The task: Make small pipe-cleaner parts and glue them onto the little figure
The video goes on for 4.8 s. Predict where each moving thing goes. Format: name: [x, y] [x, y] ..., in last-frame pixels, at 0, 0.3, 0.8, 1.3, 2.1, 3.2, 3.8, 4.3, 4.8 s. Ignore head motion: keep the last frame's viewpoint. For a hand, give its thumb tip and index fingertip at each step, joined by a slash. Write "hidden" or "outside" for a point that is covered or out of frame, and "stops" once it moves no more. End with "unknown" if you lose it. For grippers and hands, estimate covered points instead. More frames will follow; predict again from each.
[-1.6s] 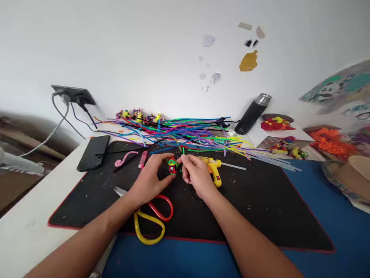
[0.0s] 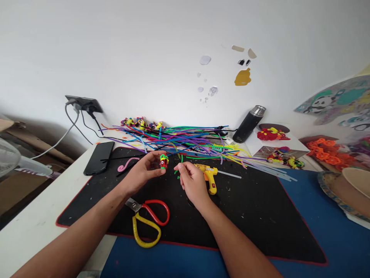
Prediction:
left hand: [166, 170]/[166, 154] [167, 172]/[167, 155] [169, 173]/[168, 157] [168, 174]/[168, 157] [167, 172]/[165, 156] [167, 172]/[165, 158] [165, 172]/[164, 157] [166, 174]/[167, 165] [166, 171]/[167, 162]
right hand: [179, 163]/[174, 170] [178, 163]/[173, 168] [175, 166]/[169, 167] [175, 167]/[168, 167] [173, 168]/[168, 168] [172, 169]/[167, 167] [173, 168]/[168, 166] [171, 170]/[165, 170] [167, 175]/[161, 176]

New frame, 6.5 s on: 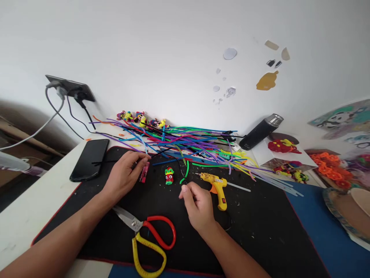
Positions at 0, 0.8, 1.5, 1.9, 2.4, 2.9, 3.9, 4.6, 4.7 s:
left hand: [147, 159]/[149, 160] [159, 152]/[158, 154] [159, 155]/[157, 156] [161, 157]/[162, 153] [158, 158]/[160, 158] [176, 161]/[177, 160] [200, 148]/[198, 147] [189, 138]/[186, 137] [180, 136]/[178, 135]
right hand: [184, 187]/[182, 202] [186, 188]/[182, 199] [184, 190]/[181, 201] [182, 192]/[179, 203] [182, 193]/[180, 204] [179, 195]/[178, 207] [166, 203]/[173, 210] [165, 209]/[171, 213] [166, 210]/[171, 214]

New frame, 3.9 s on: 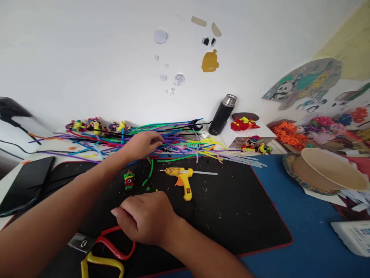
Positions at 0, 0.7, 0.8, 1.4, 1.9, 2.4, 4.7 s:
left hand: [161, 143]/[162, 144] [148, 136]/[148, 136] [138, 136]/[139, 135] [98, 150]/[102, 150] [116, 160]/[116, 162] [179, 150]/[181, 150] [234, 87]/[232, 86]
right hand: [112, 213]/[126, 217] [108, 221]/[124, 222] [109, 221]/[124, 223] [114, 218]/[127, 226] [110, 222]/[124, 225] [103, 225]/[121, 223] unknown

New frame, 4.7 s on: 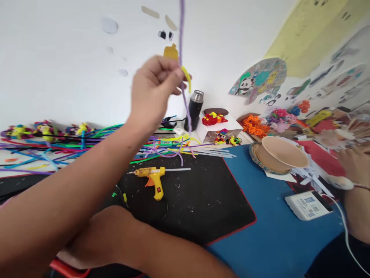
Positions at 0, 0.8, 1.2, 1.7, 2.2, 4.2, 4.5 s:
long lilac pipe cleaner: [181, 66] [104, 174] [141, 138] [134, 141] [161, 125] [130, 143] [130, 143]
short yellow pipe-cleaner piece: [187, 77] [141, 149] [123, 177] [123, 177] [123, 177] hidden hidden
left hand: [181, 77]/[179, 76] [72, 187]/[77, 187] [133, 135]/[134, 135] [180, 157]/[183, 159] [167, 109]/[165, 109] [191, 155]/[194, 154] [190, 135]/[190, 137]

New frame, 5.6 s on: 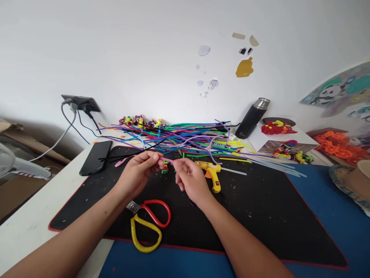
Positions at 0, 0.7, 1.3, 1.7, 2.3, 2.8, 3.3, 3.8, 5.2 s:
small green and red pipe-cleaner figure: [165, 168] [165, 168] [165, 168] [165, 168] [165, 168] [165, 168] [165, 168] [165, 168] [162, 159]
short pink pipe cleaner: [168, 160] [170, 158] [169, 163] [165, 162] [167, 158] [172, 167] [169, 171] [172, 162] [171, 166]
left hand: [160, 155]/[162, 157] [161, 157]/[162, 158] [166, 166]/[168, 166] [163, 159]/[165, 159] [168, 162]/[165, 171] [177, 171]/[167, 183] [173, 169]/[168, 175] [165, 162]/[164, 148] [165, 165]/[161, 150]
right hand: [174, 161]/[173, 167] [179, 158]/[175, 163] [174, 162]/[170, 166] [171, 165]/[169, 171] [173, 161]/[171, 169] [174, 163]/[173, 169] [174, 161]/[174, 169] [172, 165]/[174, 172] [171, 169]/[173, 175]

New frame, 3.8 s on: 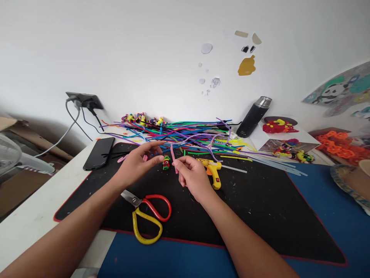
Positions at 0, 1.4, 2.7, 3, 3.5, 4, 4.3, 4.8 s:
small green and red pipe-cleaner figure: [166, 162] [163, 155] [164, 155] [164, 155] [164, 155] [166, 162] stops
short pink pipe cleaner: [174, 158] [173, 162] [171, 163] [171, 163] [171, 164] [171, 165] stops
left hand: [167, 157]/[166, 145] [167, 161]/[162, 146] [167, 161]/[164, 147] [167, 161]/[164, 148] [166, 161]/[164, 148] [170, 168]/[167, 155] [162, 156]/[169, 151] [162, 156]/[167, 159]
right hand: [173, 160]/[175, 167] [172, 164]/[174, 170] [171, 167]/[174, 173] stops

